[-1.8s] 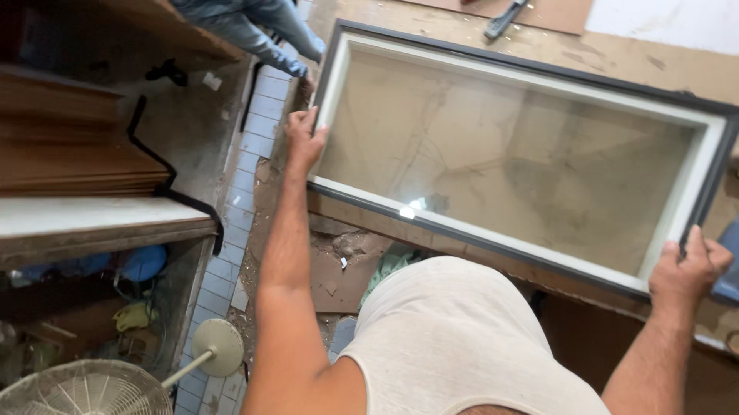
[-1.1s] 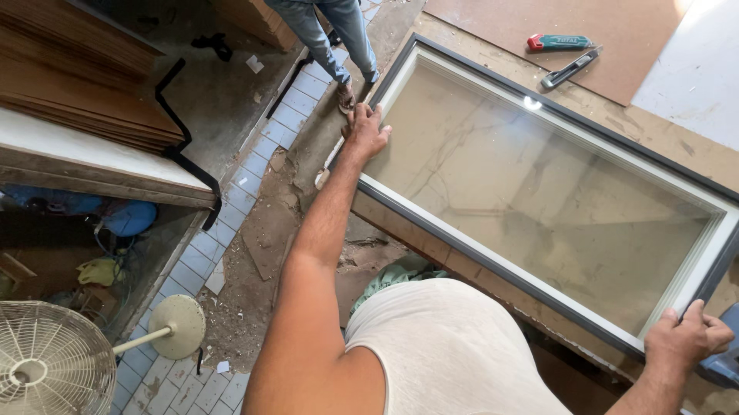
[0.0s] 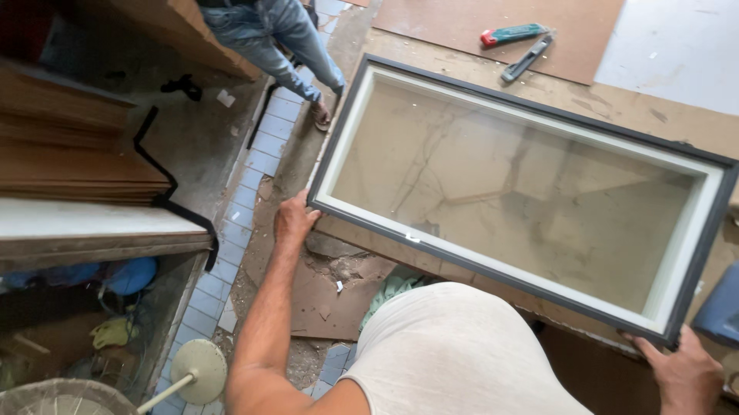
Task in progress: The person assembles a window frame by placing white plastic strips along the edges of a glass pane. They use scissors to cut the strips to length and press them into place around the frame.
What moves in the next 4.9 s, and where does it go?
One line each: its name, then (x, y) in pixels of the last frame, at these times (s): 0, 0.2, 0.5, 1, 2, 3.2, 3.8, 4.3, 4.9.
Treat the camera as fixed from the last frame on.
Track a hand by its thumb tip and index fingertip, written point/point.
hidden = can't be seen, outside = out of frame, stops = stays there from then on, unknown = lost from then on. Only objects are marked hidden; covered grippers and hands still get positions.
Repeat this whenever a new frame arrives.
dark-edged window frame with glass pane: (516, 194) (511, 185) (517, 183) (521, 187) (548, 188) stops
long white plastic strip: hidden hidden hidden hidden outside outside outside outside (514, 226)
left hand: (321, 212)/(311, 189) (320, 210)/(312, 190) (319, 215)/(311, 196) (321, 204)/(309, 189) (428, 291)/(415, 285) (424, 266)/(427, 258) (529, 260)/(530, 258) outside (404, 143)/(414, 143)
right hand: (632, 334)/(663, 335) (639, 336)/(674, 330) (647, 341)/(683, 327) (662, 342)/(681, 335) outside outside outside outside (718, 315)/(718, 316)

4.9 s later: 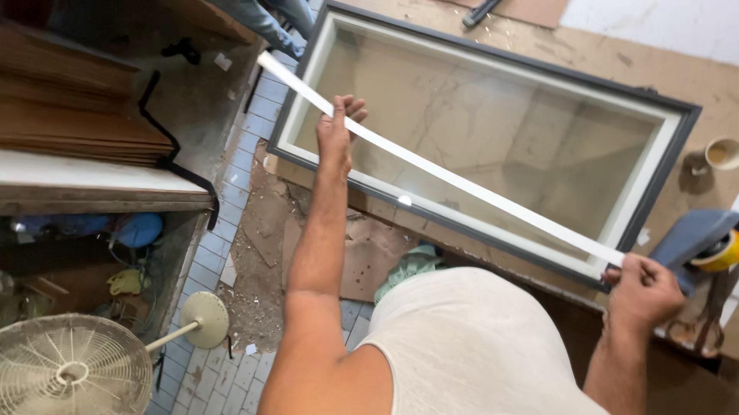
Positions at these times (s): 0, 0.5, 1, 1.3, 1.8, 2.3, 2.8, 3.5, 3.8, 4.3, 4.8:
long white plastic strip: (439, 171) (428, 207) (437, 213) (443, 214) (440, 212) (440, 203) stops
long white plastic strip: hidden hidden hidden hidden hidden hidden outside outside outside (566, 26) (482, 56)
left hand: (338, 92)/(353, 94) (324, 146)/(262, 124) (305, 160)/(285, 147) (304, 170)/(277, 142) (281, 161)/(269, 136) (343, 212)/(324, 211) (347, 238)/(337, 240) (349, 186)/(347, 183) (407, 145)/(404, 142) (533, 25)/(552, 29) (394, 33)/(385, 55)
right hand: (630, 257)/(631, 258) (600, 275)/(627, 276) (599, 283)/(615, 283) (583, 289)/(617, 282) (597, 288)/(618, 285) outside outside outside outside (621, 176)/(623, 175) (670, 108)/(704, 112)

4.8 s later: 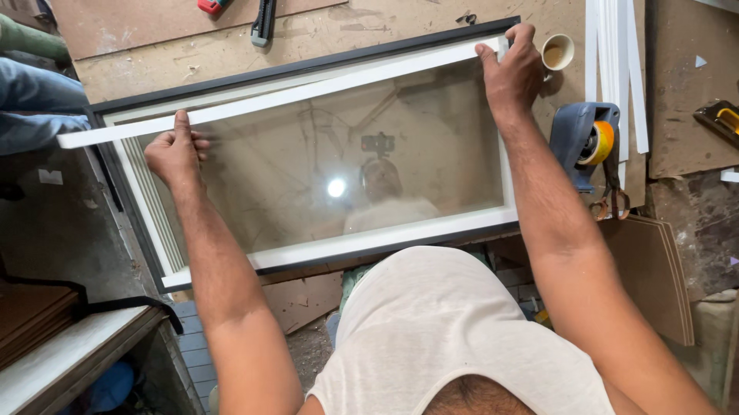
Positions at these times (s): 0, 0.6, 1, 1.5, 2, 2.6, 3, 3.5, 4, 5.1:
long white plastic strip: (283, 96) (305, 77) (320, 69) (314, 65) stops
white plastic strip: hidden hidden hidden hidden (648, 89) (647, 68) (638, 53) (636, 39) (671, 30) (363, 271)
left hand: (181, 111)/(190, 136) (214, 122)/(187, 106) (211, 114)/(181, 99) (217, 122)/(165, 108) (326, 179)/(294, 172) (391, 218)/(367, 209) (392, 198)/(366, 185) unknown
right hand: (477, 45)/(505, 36) (452, 73)/(492, 38) (459, 78)/(491, 42) (531, 112)/(542, 74) (636, 150)/(642, 147) (621, 146)/(633, 146) (619, 144)/(625, 134) (606, 138)/(615, 131) (683, 128)/(673, 137) (620, 206)/(610, 208)

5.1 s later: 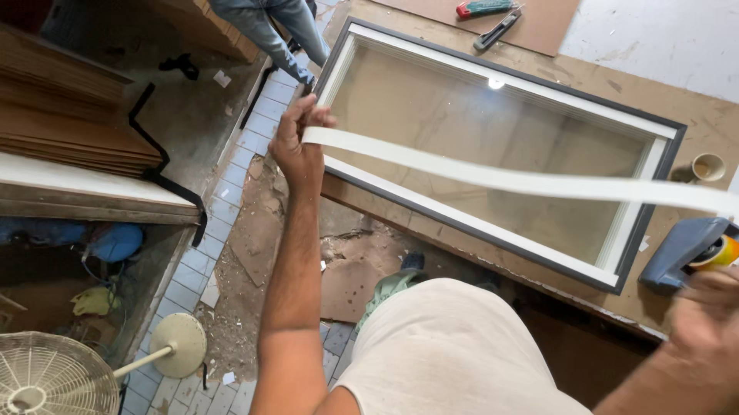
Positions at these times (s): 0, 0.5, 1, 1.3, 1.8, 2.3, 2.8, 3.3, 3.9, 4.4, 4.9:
white plastic strip: (514, 180) (352, 129) (389, 117) (406, 120) (396, 120) (391, 122) (397, 117) (390, 125) (502, 230) (507, 271) (598, 284)
left hand: (319, 109)/(314, 96) (392, 151)/(411, 138) (430, 165)/(446, 147) (418, 140)/(448, 148) (410, 143)/(438, 158) (398, 137)/(424, 156) (406, 137)/(433, 156) (351, 77)/(380, 62) (480, 238)/(479, 230) (489, 272)/(469, 272) (592, 293)/(584, 287)
right hand: outside (453, 233)/(449, 229) (459, 237)/(461, 222) (451, 249)/(455, 219) (440, 247)/(445, 223) (433, 243)/(437, 222) (439, 244)/(443, 222) (473, 243)/(476, 229) (492, 250)/(523, 213) (557, 269)/(538, 263) (693, 339)/(713, 343)

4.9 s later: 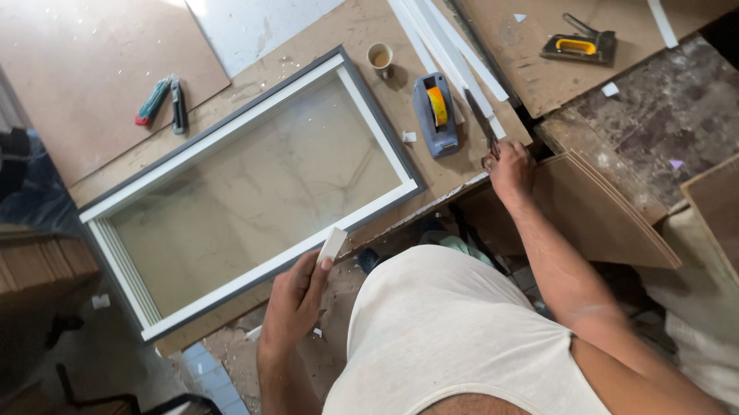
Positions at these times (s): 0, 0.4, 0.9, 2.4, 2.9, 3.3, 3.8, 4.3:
white plastic strip: (330, 248) (369, 172) (480, 114) (453, 103) (354, 188) (343, 124) (370, 120) (372, 119)
short white plastic strip: hidden hidden hidden hidden hidden (331, 134) (266, 141) (256, 152)
metal scissors with copper handles: (487, 133) (502, 121) (511, 162) (545, 133) (471, 130) (444, 127) stops
left hand: (326, 262)/(331, 254) (364, 182)/(370, 190) (495, 116)/(485, 109) (469, 67)/(483, 80) (342, 168)/(350, 150) (342, 127)/(339, 120) (322, 146)/(277, 126) (382, 160)/(380, 135)
right hand: (486, 159)/(497, 148) (500, 173)/(493, 168) (500, 225)/(523, 201) (519, 170)/(542, 182) (478, 149)/(482, 141) (373, 173)/(373, 165) (389, 159)/(398, 148) (437, 139)/(444, 139)

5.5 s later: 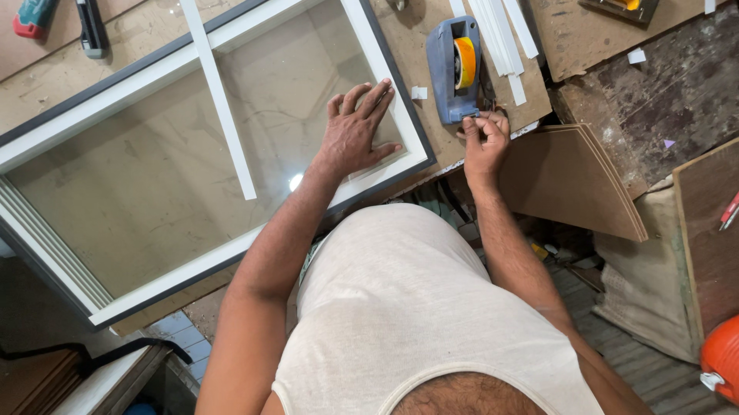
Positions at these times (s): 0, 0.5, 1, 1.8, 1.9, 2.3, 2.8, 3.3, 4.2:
white plastic strip: (387, 81) (384, 77) (384, 78) (383, 73) (382, 76) (379, 68) (379, 66) (377, 60) (377, 60)
left hand: (397, 152)/(389, 93) (397, 167)/(387, 93) (395, 167)/(386, 94) (396, 170)/(387, 96) (398, 169)/(387, 94) (398, 164)/(388, 89) (397, 165)/(386, 89) (426, 117)/(416, 80) outside
right hand: (466, 119)/(467, 122) (427, 164)/(425, 156) (414, 158)/(431, 145) (421, 172)/(443, 164) (424, 179)/(450, 156) (461, 99)/(462, 106) (464, 119)/(466, 125) (442, 143)/(450, 122) outside

